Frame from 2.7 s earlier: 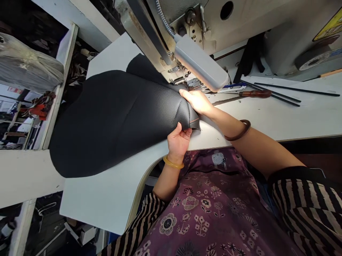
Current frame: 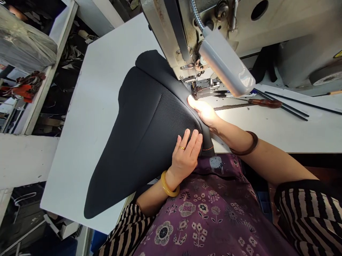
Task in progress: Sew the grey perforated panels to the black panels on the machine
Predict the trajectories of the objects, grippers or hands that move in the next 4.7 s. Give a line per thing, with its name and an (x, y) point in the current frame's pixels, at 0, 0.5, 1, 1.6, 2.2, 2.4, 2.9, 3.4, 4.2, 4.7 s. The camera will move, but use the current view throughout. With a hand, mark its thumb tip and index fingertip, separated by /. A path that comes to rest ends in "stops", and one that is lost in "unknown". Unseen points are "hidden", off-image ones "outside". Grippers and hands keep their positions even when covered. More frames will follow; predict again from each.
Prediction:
black seat cover panel with grey backing: (147, 132) (147, 131) (146, 135) (140, 132) (148, 145) (144, 143) (144, 134) (146, 133) (147, 137) (146, 147)
left hand: (191, 149)/(202, 136) (190, 149)/(201, 136) (189, 143)/(196, 128) (187, 144)/(194, 128) (204, 154)/(209, 143) (200, 167)/(209, 154) (199, 146)/(200, 125) (199, 145)/(201, 127) (203, 148)/(206, 132) (187, 168)/(197, 156)
right hand: (186, 98)/(180, 106) (186, 96)/(181, 110) (186, 115)/(194, 111) (184, 111)/(193, 114) (179, 103)/(187, 104) (182, 96)/(188, 105) (181, 94)/(181, 104) unknown

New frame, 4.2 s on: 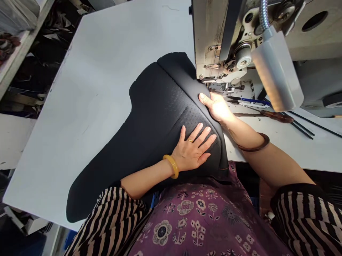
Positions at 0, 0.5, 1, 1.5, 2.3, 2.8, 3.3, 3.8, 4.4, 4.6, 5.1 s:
black seat cover panel with grey backing: (152, 135) (150, 146) (94, 179) (45, 196) outside outside outside (25, 201) (109, 153) (125, 139) (128, 135)
left hand: (210, 154)/(215, 137) (192, 173)/(204, 162) (152, 167)/(161, 156) (67, 179)/(83, 156) unknown
right hand: (198, 94)/(197, 100) (198, 94)/(198, 100) (168, 159)/(176, 160) (116, 172)/(120, 138) (28, 171)/(39, 136) unknown

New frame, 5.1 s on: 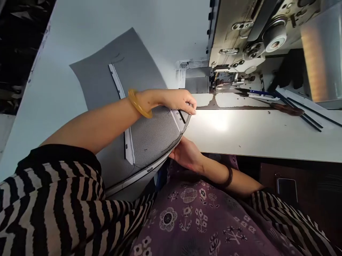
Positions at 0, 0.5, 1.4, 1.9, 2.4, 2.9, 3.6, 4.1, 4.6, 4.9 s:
black seat cover panel with grey backing: (131, 132) (140, 130) (145, 120) (144, 114) (140, 110) (148, 100) (149, 101) (150, 99) (150, 95) (151, 93)
left hand: (194, 115)/(189, 117) (206, 110)/(199, 111) (204, 100)/(205, 100) (205, 104)/(203, 102) (197, 113)/(200, 108) (208, 104)/(206, 103) (210, 101)/(207, 99) (211, 98)/(211, 96) (210, 99)/(211, 97) (210, 99)/(208, 96)
right hand: (172, 136)/(170, 140) (198, 123)/(199, 129) (206, 109)/(199, 108) (208, 111)/(205, 110) (205, 111)/(200, 108) (212, 100)/(209, 100) (213, 100)/(212, 98) (215, 97)/(213, 96) stops

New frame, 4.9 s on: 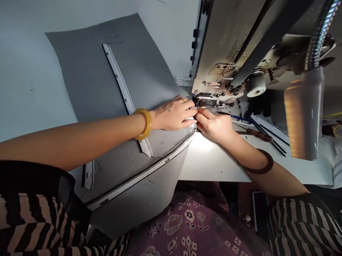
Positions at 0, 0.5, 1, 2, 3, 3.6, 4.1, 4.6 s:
black seat cover panel with grey backing: (126, 110) (125, 112) (124, 117) (132, 103) (89, 101) (102, 146) (125, 143) (129, 121)
left hand: (194, 120)/(192, 116) (193, 120)/(192, 116) (190, 118)/(194, 114) (185, 135)/(181, 126) unknown
right hand: (198, 119)/(195, 117) (198, 119)/(197, 117) (199, 120)/(196, 117) (196, 115)/(192, 112) (193, 119)/(191, 119) (196, 122)/(193, 123) (197, 124)/(195, 125) (200, 125)/(195, 125)

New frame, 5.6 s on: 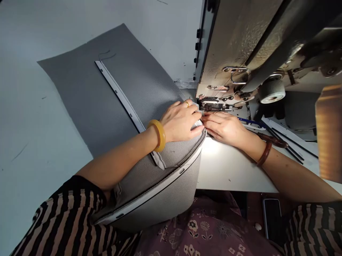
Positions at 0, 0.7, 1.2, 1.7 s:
left hand: (201, 125)/(197, 119) (192, 120)/(194, 122) (192, 115)/(193, 118) (191, 122)/(195, 122)
right hand: (205, 126)/(203, 126) (208, 128)/(201, 126) (209, 123)/(201, 122) (212, 128)/(200, 126)

